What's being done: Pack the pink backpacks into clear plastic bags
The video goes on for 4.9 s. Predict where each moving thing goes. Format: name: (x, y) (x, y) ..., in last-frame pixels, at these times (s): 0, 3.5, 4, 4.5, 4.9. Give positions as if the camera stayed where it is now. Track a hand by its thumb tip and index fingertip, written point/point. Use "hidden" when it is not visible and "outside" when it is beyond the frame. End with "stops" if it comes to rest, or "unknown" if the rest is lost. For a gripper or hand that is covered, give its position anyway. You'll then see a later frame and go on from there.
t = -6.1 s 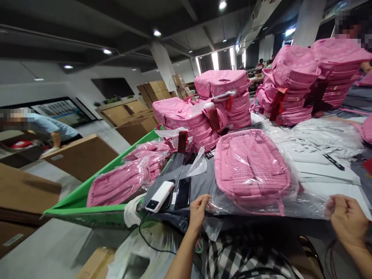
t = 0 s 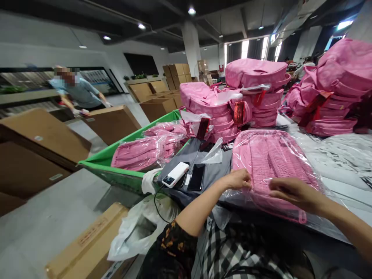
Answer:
pink backpack: (272, 169) (124, 134) stops
clear plastic bag: (273, 175) (122, 133) stops
pink backpack: (256, 74) hidden (257, 178) (254, 168) (252, 164)
left hand: (250, 188)/(248, 189) (238, 147)/(241, 145) (229, 173)/(217, 163) (220, 139)/(216, 138) (212, 148)/(210, 147)

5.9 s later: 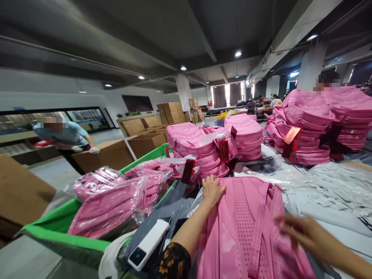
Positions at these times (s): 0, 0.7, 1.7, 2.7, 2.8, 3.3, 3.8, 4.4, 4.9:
pink backpack: (245, 229) (251, 224) (249, 229) (255, 238) (258, 241) (253, 239) (246, 228) (247, 238) (255, 253)
left hand: (225, 185)/(222, 183) (277, 195)/(272, 190) (253, 190)/(257, 189) (273, 193)/(270, 191) (276, 198)/(270, 193) (273, 221)/(280, 224) (240, 241)/(245, 261) (230, 195)/(231, 187) (232, 192)/(231, 193)
right hand: (275, 218)/(274, 217) (284, 179)/(285, 184) (273, 177)/(274, 182) (280, 189)/(290, 185) (283, 185)/(292, 182) (279, 172)/(279, 165) (244, 189)/(243, 177) (252, 200)/(252, 189) (245, 195)/(249, 193)

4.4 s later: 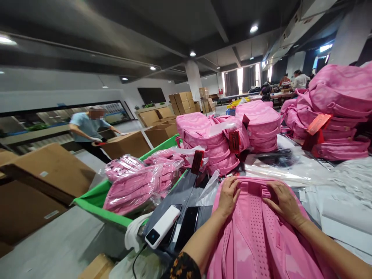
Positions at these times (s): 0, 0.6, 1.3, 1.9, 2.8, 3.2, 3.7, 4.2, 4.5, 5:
pink backpack: (257, 234) (265, 249) (263, 230) (267, 248) (261, 239) (260, 239) (257, 232) (256, 212) (253, 206) (255, 206)
left hand: (239, 189)/(241, 181) (242, 185)/(241, 186) (259, 199)/(251, 188) (251, 188)/(249, 185) (270, 264)/(271, 250) (238, 226)/(238, 213) (234, 214)/(237, 210) (266, 222)/(260, 200) stops
right hand: (265, 196)/(265, 184) (256, 189)/(260, 187) (271, 183)/(269, 176) (251, 227)/(246, 213) outside outside (254, 209)/(248, 202) (281, 170)/(277, 170) (276, 166)/(278, 169) (276, 167)/(277, 170)

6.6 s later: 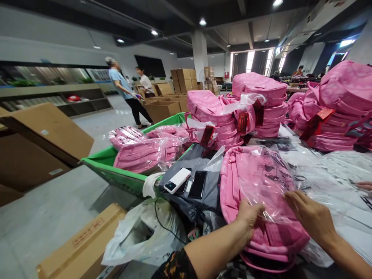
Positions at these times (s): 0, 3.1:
clear plastic bag: (269, 182) (265, 125)
left hand: (268, 204)/(258, 201) (225, 148)/(228, 149)
right hand: (287, 199)/(284, 197) (290, 157)/(284, 158)

